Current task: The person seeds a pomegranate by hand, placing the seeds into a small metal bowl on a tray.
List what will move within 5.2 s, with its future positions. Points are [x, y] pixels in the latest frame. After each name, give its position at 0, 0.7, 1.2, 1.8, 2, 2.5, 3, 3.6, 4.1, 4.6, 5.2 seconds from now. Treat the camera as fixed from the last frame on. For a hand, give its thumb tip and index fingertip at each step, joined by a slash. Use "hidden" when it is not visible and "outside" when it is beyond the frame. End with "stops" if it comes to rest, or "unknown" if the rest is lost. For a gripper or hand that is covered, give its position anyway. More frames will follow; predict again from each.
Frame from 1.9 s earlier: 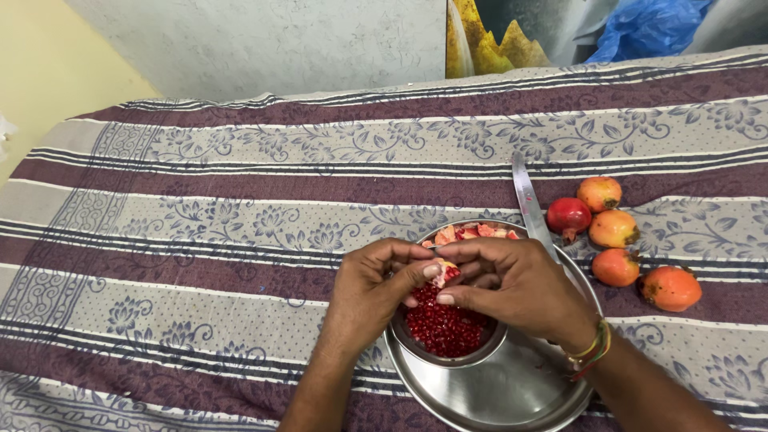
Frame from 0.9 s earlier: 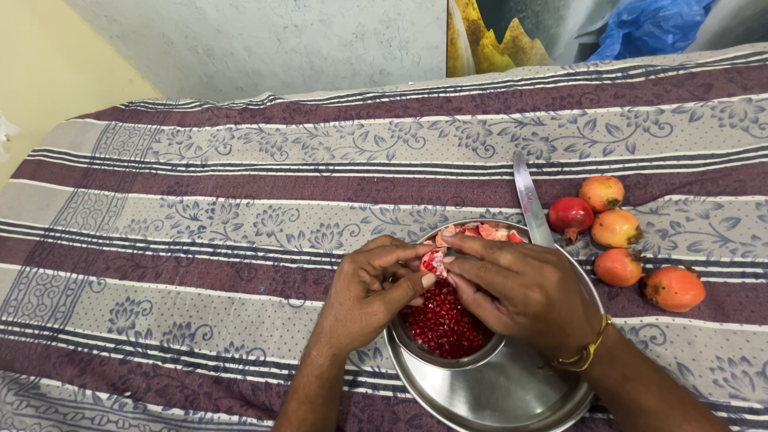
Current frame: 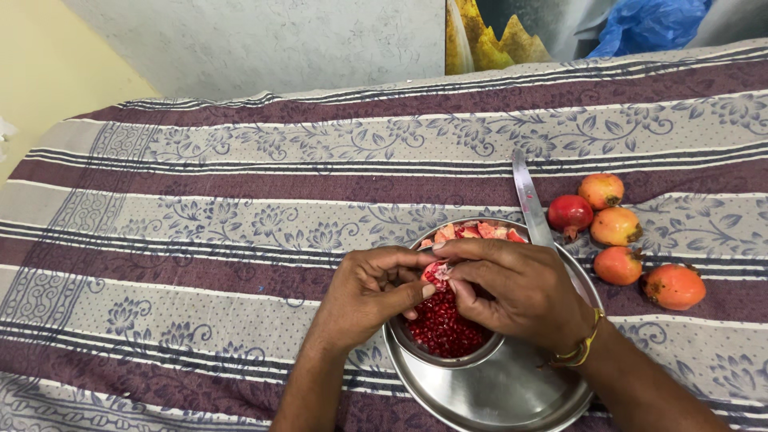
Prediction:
left hand: [428, 286]/[436, 264] [421, 284]/[431, 263] [419, 281]/[426, 258] [416, 277]/[430, 256] [422, 283]/[431, 257] [425, 288]/[435, 262] [420, 280]/[432, 259] [419, 267]/[433, 247] [421, 266]/[431, 260] stops
right hand: [454, 283]/[455, 273] [509, 249]/[505, 242] [519, 237]/[503, 231] [466, 287]/[464, 268] [452, 296]/[453, 271] [459, 283]/[461, 274] [505, 256]/[510, 246] [446, 292]/[436, 249] [450, 270]/[440, 258] [459, 266]/[443, 264] [435, 292]/[442, 250]

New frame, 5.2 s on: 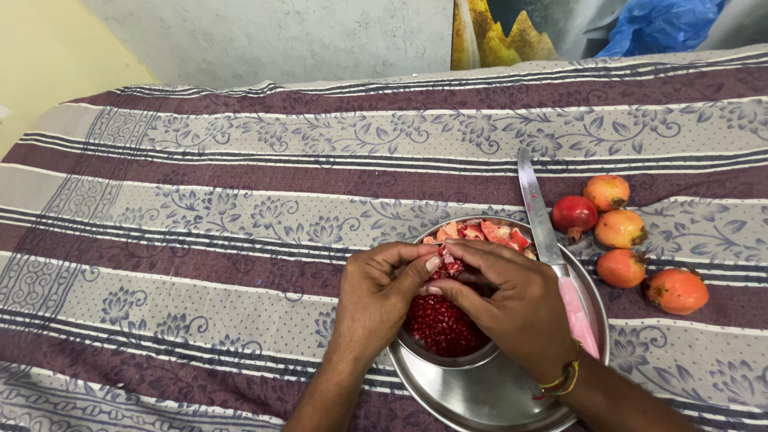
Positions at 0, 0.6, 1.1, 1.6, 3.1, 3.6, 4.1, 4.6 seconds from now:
pomegranate piece: [445, 263] [435, 271] [396, 268] [394, 279] [382, 291] [383, 286] [379, 287] [401, 289]
left hand: [429, 262]/[434, 256] [415, 265]/[422, 260] [377, 254]/[405, 251] [434, 285]/[438, 274] [404, 268]/[398, 274] [408, 262]/[400, 267] [426, 303]/[428, 277] [438, 280]/[440, 269]
right hand: [440, 289]/[448, 247] [457, 272]/[441, 250] [464, 272]/[449, 266] [470, 260]/[454, 254] [403, 310]/[420, 304] [409, 321]/[417, 313] [452, 287]/[448, 280] [455, 279]/[445, 276]

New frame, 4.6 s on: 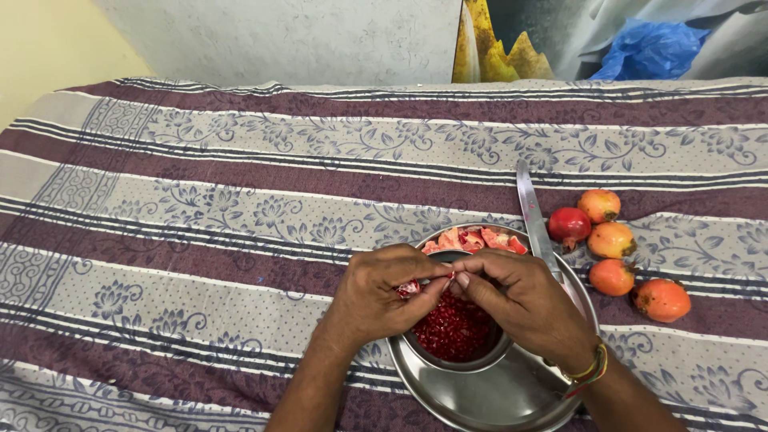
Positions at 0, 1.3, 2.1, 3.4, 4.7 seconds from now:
pomegranate piece: [409, 288] [404, 282] [403, 287] [444, 270] [448, 273]
left hand: [444, 280]/[446, 270] [433, 286]/[433, 277] [431, 295]/[439, 282] [435, 277]/[431, 258] [440, 282]/[439, 257]
right hand: [461, 279]/[450, 277] [449, 303]/[452, 280] [519, 266]/[523, 256] [466, 275]/[453, 258] [488, 258]/[491, 252]

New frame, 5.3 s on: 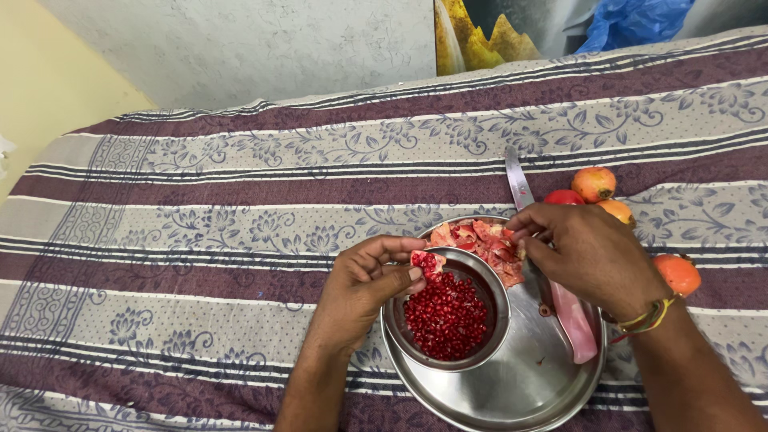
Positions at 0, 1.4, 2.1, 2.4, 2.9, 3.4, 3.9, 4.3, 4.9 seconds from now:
pomegranate piece: [426, 264] [421, 263] [429, 270] [431, 273] [428, 269] [429, 270] [429, 277] stops
left hand: [416, 271]/[421, 248] [412, 266]/[417, 244] [420, 278]/[418, 252] [422, 280]/[429, 255] [420, 276]/[425, 259] [419, 280]/[422, 256] [422, 288]/[422, 267] [420, 292]/[422, 271] [414, 289]/[423, 268]
right hand: [520, 240]/[517, 230] [451, 286]/[445, 274] [529, 254]/[509, 234] [489, 261]/[485, 224] [444, 289]/[441, 260] [447, 279]/[436, 258] [435, 291]/[429, 263] [439, 288]/[433, 266] [446, 288]/[434, 259]

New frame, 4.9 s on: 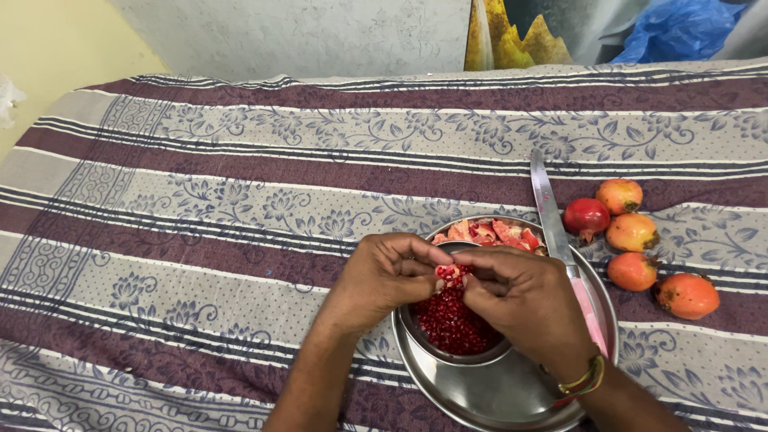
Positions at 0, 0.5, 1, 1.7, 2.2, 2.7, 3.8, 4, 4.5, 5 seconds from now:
pomegranate piece: [452, 276] [465, 279] [478, 269] [443, 276] [448, 282] [447, 274] stops
left hand: [436, 281]/[447, 262] [436, 275]/[449, 265] [450, 305]/[461, 260] [444, 294]/[449, 263] [437, 297]/[437, 275] [443, 288]/[441, 271] [437, 279]/[441, 245] stops
right hand: [469, 284]/[460, 253] [459, 302]/[456, 264] [472, 286]/[466, 267] [459, 289]/[451, 274] [471, 286]/[451, 274] [472, 276]/[473, 263] [458, 282]/[459, 259] [467, 280]/[462, 257] [455, 283]/[452, 258] [453, 294]/[450, 262]

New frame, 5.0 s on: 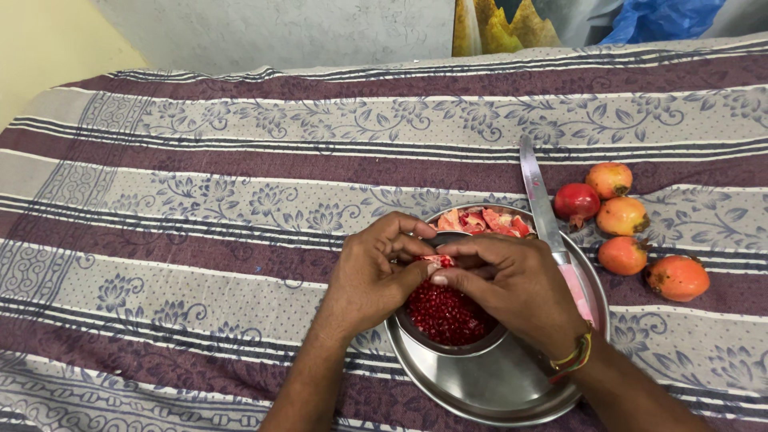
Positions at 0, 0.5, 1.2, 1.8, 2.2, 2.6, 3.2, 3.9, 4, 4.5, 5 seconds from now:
pomegranate piece: [438, 263] [446, 261] [436, 261] [439, 260] [438, 268] [438, 271] [435, 266] [426, 250] [426, 244] [453, 242] [444, 260]
left hand: [427, 264]/[428, 237] [436, 263]/[435, 228] [425, 249]/[424, 209] [425, 248]/[418, 205] [426, 249]/[418, 213] [426, 249]/[418, 218] [421, 250]/[414, 222] [411, 239]/[394, 213] [410, 236]/[395, 213] [441, 251]/[433, 242] [427, 256]/[417, 249]
right hand: [442, 284]/[439, 252] [442, 273]/[441, 255] [455, 268]/[440, 246] [449, 263]/[442, 246] [464, 266]/[449, 250] [464, 274]/[461, 251] [466, 273]/[456, 265] [452, 297]/[470, 264] [450, 278]/[463, 252] [467, 252]/[458, 230] [463, 263]/[451, 246]

